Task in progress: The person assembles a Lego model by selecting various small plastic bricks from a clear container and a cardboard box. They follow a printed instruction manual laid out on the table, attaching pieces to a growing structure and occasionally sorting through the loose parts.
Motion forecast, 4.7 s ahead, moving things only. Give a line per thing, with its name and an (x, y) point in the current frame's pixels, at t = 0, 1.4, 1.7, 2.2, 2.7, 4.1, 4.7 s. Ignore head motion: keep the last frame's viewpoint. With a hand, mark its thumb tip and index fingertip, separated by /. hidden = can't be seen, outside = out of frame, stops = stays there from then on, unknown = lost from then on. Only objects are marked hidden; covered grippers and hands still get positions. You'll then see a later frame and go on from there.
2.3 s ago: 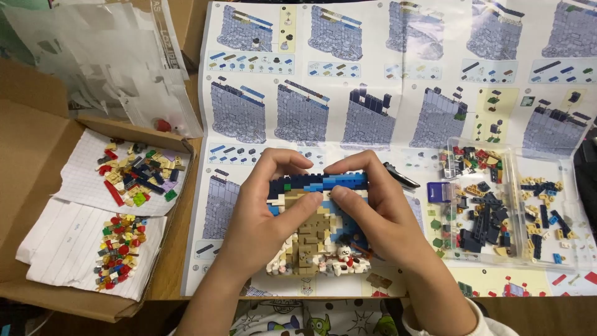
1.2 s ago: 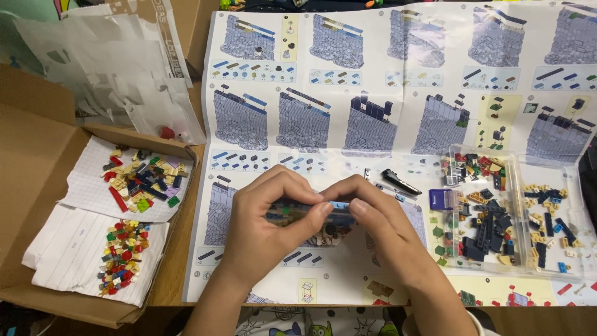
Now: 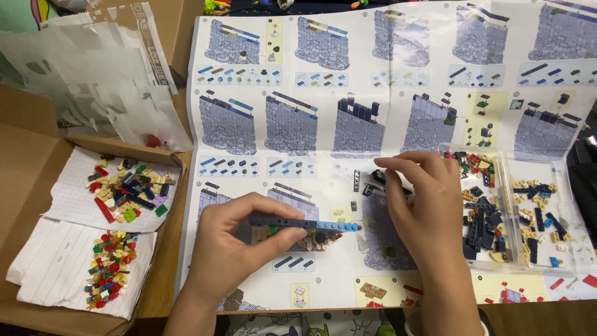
partly built Lego model: (300, 233) (181, 192) (168, 193) (235, 203) (294, 232) stops
long dark blue Lego plate: (356, 181) (421, 157) (388, 160) (343, 178) stops
left hand: (301, 230)/(297, 220) (138, 199)/(128, 205) (124, 207)/(114, 214) (225, 200)/(207, 197) (295, 232)/(286, 224) (116, 205)/(124, 186) (123, 194)/(123, 180)
right hand: (391, 172)/(377, 163) (424, 165)/(428, 162) (396, 172)/(399, 166) (372, 173)/(367, 164) (391, 190)/(368, 181) (363, 191)/(351, 180) (363, 192)/(351, 183)

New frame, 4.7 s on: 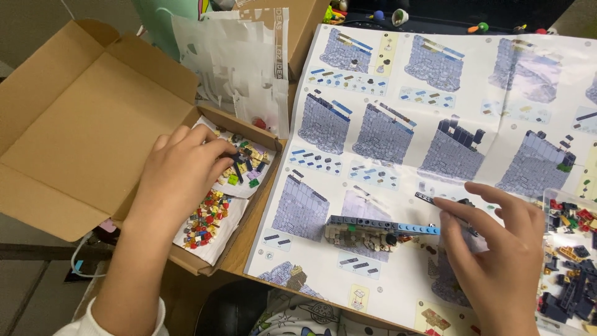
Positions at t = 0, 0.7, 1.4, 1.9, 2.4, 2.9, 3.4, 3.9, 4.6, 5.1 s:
left hand: (228, 162)/(229, 151) (235, 160)/(245, 146) (329, 221)/(330, 178) (325, 267)/(343, 252) (548, 312)/(541, 306) (544, 310)/(535, 305) (534, 306)/(524, 303) (534, 307)/(524, 305) (518, 314)/(526, 297) (526, 319)/(531, 303)
right hand: (448, 216)/(437, 204) outside outside outside outside (596, 273)/(571, 228) outside/(561, 286) outside outside outside

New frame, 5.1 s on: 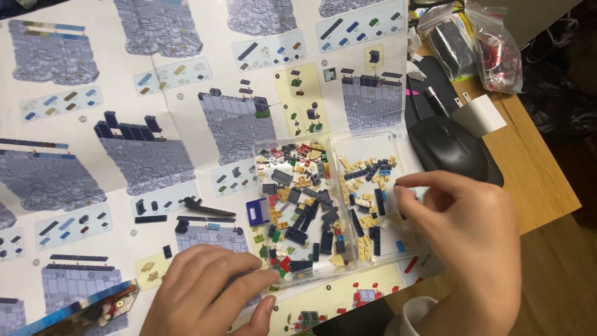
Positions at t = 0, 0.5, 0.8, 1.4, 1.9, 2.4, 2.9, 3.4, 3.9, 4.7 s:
partly built Lego model: (79, 308) (79, 308) (79, 308) (79, 308) (79, 308) (78, 321) (69, 325) (55, 328) (48, 332) outside
long dark blue Lego plate: (396, 194) (215, 257) (137, 260) (120, 240) (130, 239) (124, 245) (131, 245) (140, 244) (137, 248) (85, 256)
left hand: (273, 299)/(277, 277) outside outside outside outside outside outside outside outside outside
right hand: (408, 194)/(400, 191) (233, 261)/(233, 224) (142, 279)/(160, 210) (120, 258)/(139, 200) (133, 252)/(143, 209) (128, 254)/(136, 214) (134, 254)/(148, 213) (145, 253)/(156, 211) (140, 256)/(150, 215) (99, 270)/(111, 233)

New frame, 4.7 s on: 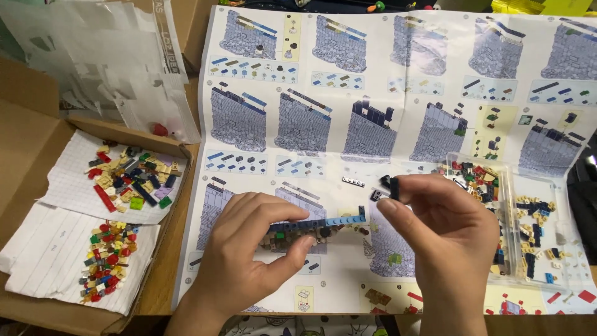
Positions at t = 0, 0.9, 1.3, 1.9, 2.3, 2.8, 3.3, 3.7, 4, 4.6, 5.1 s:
partly built Lego model: (306, 231) (315, 242) stops
long dark blue Lego plate: (395, 189) (324, 215) (300, 241) (306, 236) (303, 234) (289, 224) (250, 211) (257, 218) (266, 222) (279, 225) (280, 230)
left hand: (307, 238)/(303, 220) (310, 247)/(310, 206) (303, 246)/(305, 228) (304, 238)/(302, 226) (304, 238)/(300, 224) (287, 230)/(283, 218) (248, 217)/(243, 205) (254, 222)/(247, 212) (261, 226)/(256, 216) (274, 229)/(269, 221) (274, 234)/(272, 225)
right hand: (383, 203)/(401, 182) (342, 227)/(342, 214) (327, 250)/(326, 234) (389, 182)/(384, 175) (402, 183)/(393, 173) (397, 187)/(387, 178) (405, 181)/(396, 172) (394, 187)/(389, 173) (364, 195)/(369, 182) (361, 196)/(365, 190) (384, 190)/(382, 187)

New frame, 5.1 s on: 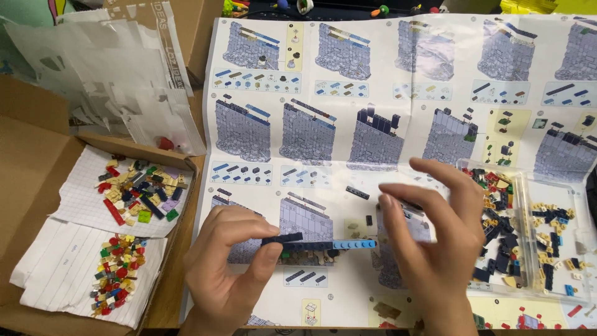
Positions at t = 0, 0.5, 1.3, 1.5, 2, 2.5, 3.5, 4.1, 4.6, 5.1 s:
partly built Lego model: (315, 252) (315, 252) (304, 257) (299, 265) (313, 259) (308, 261) (323, 262) stops
long dark blue Lego plate: (283, 239) (312, 212) (354, 174) stops
left hand: (274, 246)/(272, 236) (298, 274)/(287, 235) (304, 267)/(295, 237) (294, 273)/(283, 239) (303, 264)/(296, 221) (292, 256)/(284, 214) (309, 258)/(288, 227) (310, 255)/(297, 224) stops
right hand: (386, 198)/(385, 194) (363, 214)/(373, 202) (405, 171)/(409, 154) (436, 185)/(438, 170) (452, 219)/(449, 185) (425, 220)/(406, 196) (339, 245)/(339, 209) (339, 244)/(339, 225) (339, 243)/(341, 220) (339, 240)/(333, 223)

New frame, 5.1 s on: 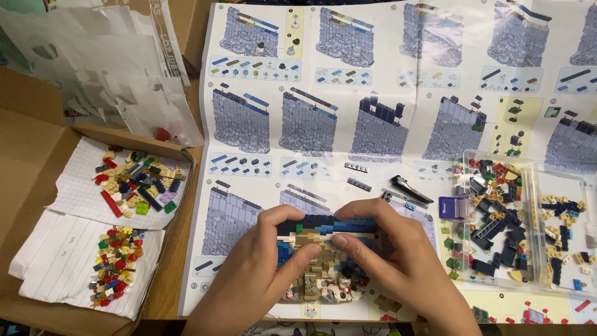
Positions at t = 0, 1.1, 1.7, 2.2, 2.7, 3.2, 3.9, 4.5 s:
partly built Lego model: (326, 259) (326, 261) (325, 260) (325, 260) (327, 261) (333, 274) (338, 279) (336, 279)
left hand: (313, 251)/(301, 217) (314, 252)/(314, 213) (314, 251)/(301, 210) (313, 251)/(295, 218) (314, 251)/(300, 218) (320, 262)/(309, 231) (325, 268)/(313, 237) (324, 268)/(304, 235)
right hand: (340, 237)/(334, 219) (338, 238)/(322, 213) (337, 238)/(323, 213) (337, 239)/(322, 215) (338, 240)/(325, 217) (351, 231)/(341, 225) (401, 223)/(397, 208) (374, 209)/(376, 203)

